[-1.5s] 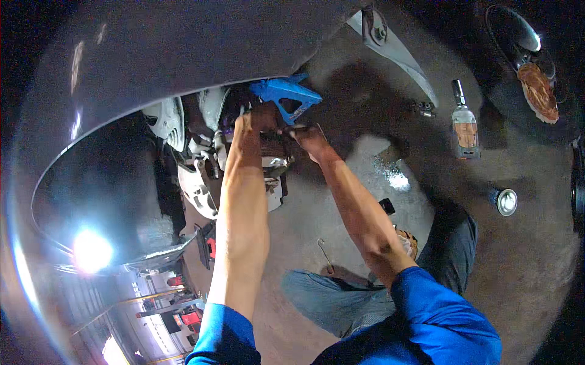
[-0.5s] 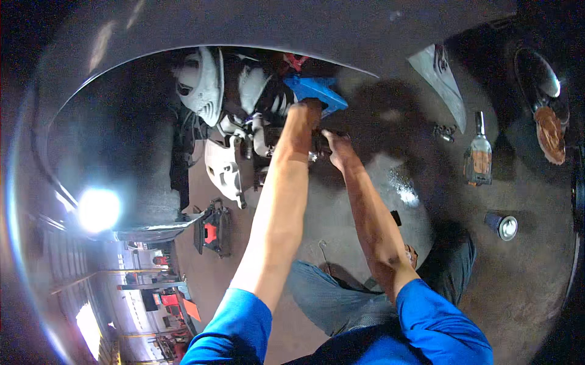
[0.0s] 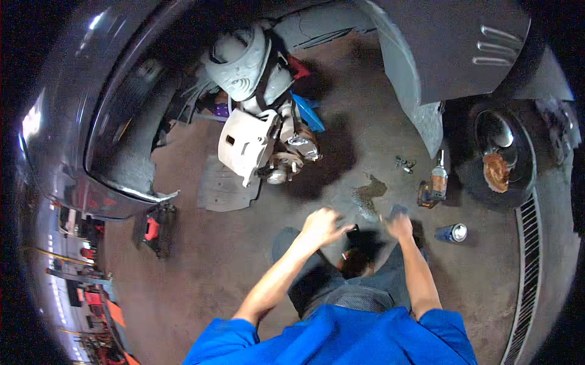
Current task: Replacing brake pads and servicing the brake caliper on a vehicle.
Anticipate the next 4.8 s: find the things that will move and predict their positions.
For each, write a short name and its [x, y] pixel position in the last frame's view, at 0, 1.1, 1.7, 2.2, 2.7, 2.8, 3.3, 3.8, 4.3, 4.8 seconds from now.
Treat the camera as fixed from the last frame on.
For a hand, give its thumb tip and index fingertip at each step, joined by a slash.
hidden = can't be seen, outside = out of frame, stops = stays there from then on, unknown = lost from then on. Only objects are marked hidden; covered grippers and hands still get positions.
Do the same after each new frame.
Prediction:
gray metal brake caliper: [245, 144] [244, 144] [235, 140] [275, 110] [319, 86] [318, 72] [303, 88] [317, 103] [314, 105] [313, 98]
left hand: [348, 223]/[338, 216] [226, 143]/[238, 140] [226, 148]/[226, 136] [279, 125]/[265, 106] [314, 78]/[302, 73] [318, 73]/[305, 68] [323, 81]/[331, 79] [343, 107]/[339, 113] [297, 94]/[292, 87] [295, 89]/[295, 90]
right hand: [382, 218]/[394, 216] [261, 154]/[282, 141] [263, 145]/[271, 138] [314, 89]/[309, 93] [323, 57]/[329, 74] [315, 55]/[322, 67] [331, 91]/[315, 81] [343, 119]/[320, 90] [337, 113]/[319, 94] [331, 94]/[314, 83]

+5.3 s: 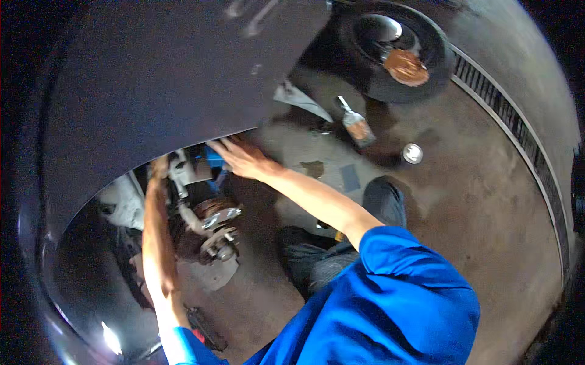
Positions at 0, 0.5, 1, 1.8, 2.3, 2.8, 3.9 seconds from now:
gray metal brake caliper: [189, 169] [189, 165] [189, 166] [193, 163] [189, 163] [190, 160] [196, 155]
blue aerosol spray can: [409, 154] [404, 157] [293, 186] [228, 175] [265, 178] [235, 176] [239, 194]
left hand: [166, 148]/[172, 146] [174, 139]/[167, 146] [179, 137]/[172, 147] [184, 139]/[176, 147] [183, 136]/[174, 146] [181, 135]/[175, 141] [185, 128]/[183, 129]
right hand: [229, 155]/[214, 145] [399, 162]/[416, 142] [281, 181]/[270, 156] [220, 179]/[195, 166] [248, 186]/[222, 172] [224, 178]/[202, 158] [217, 204]/[190, 197]

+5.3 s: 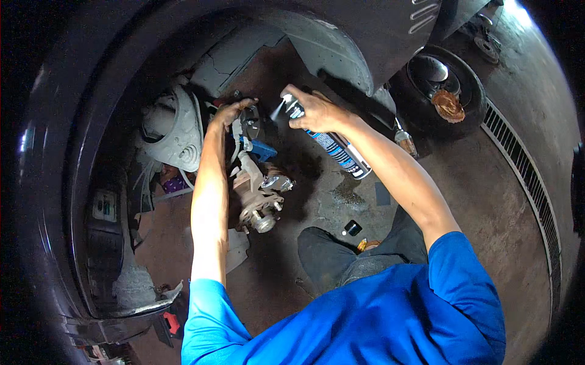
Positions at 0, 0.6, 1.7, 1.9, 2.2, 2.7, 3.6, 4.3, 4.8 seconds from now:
blue aerosol spray can: [327, 138] [317, 120] [308, 148] [296, 140] [304, 157] [326, 167] [330, 146] [364, 150] [449, 192]
left hand: [250, 102]/[255, 100] [247, 100]/[245, 103] [248, 100]/[250, 100] [250, 98]/[252, 103] [250, 99]/[244, 98] [251, 97]/[252, 95] [253, 96]/[255, 95] [249, 95]/[247, 97] [252, 96]/[239, 99]
right hand: [290, 120]/[286, 93] [281, 100]/[281, 69] [280, 150]/[261, 117] [272, 145]/[252, 112] [287, 158]/[266, 128] [289, 172]/[270, 162] [296, 132]/[286, 106] [347, 149]/[345, 117] [449, 187]/[462, 180]

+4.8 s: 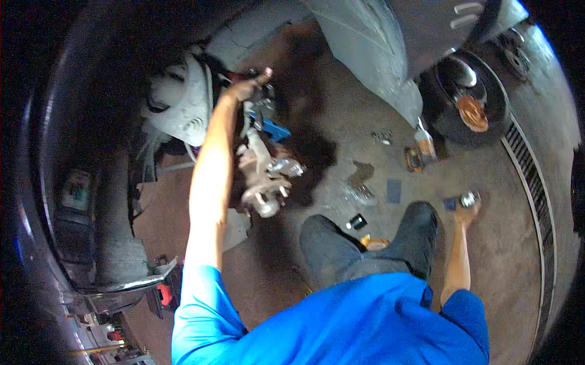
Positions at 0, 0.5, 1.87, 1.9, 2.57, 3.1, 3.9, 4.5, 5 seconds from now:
gray metal brake caliper: [260, 102] [260, 100] [255, 85] [252, 87] [248, 94] [255, 95] stops
yellow S-shaped hook: hidden hidden [298, 283] [298, 283] [311, 276] [355, 130] [226, 39] [227, 38] [233, 37]
left hand: [270, 72]/[256, 75] [263, 64]/[261, 75] [258, 68]/[257, 78] [259, 68]/[257, 78] [256, 71]/[248, 69] [264, 69]/[251, 75] [269, 69]/[257, 67] stops
right hand: [461, 197]/[475, 191] [448, 213]/[468, 220] [363, 216]/[367, 204] [356, 215]/[358, 206] [314, 279]/[311, 278] [354, 147]/[358, 140] [234, 49]/[237, 32] stops

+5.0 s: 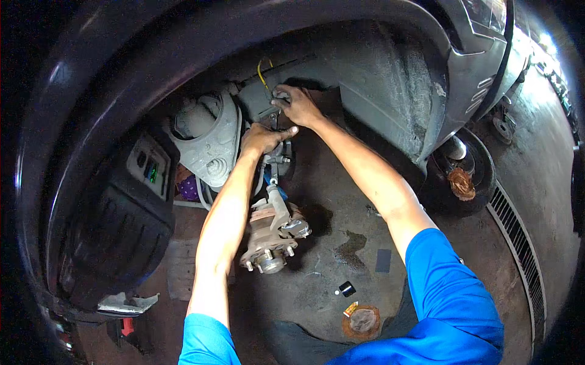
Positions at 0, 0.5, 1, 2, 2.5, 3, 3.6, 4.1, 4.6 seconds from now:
gray metal brake caliper: [278, 153] [279, 153] [281, 153] [278, 155] [272, 160] [278, 161] [293, 182] [290, 182] [296, 186]
yellow S-shaped hook: [269, 89] [284, 85] [295, 87] [333, 137] [367, 239] hidden hidden hidden hidden
left hand: [296, 133]/[270, 134] [298, 136]/[269, 143] [301, 137]/[273, 140] [297, 133]/[278, 135] [290, 135]/[272, 140] [295, 139]/[276, 138] [296, 155]/[290, 158] [297, 146]/[293, 144] [308, 140]/[299, 142]
right hand: [270, 103]/[274, 88] [280, 100]/[287, 89] [289, 103]/[295, 98] [330, 152]/[331, 140] [355, 240]/[359, 235] [311, 160]/[296, 166] [321, 186]/[319, 194] [334, 184]/[325, 195] [337, 192]/[324, 202]

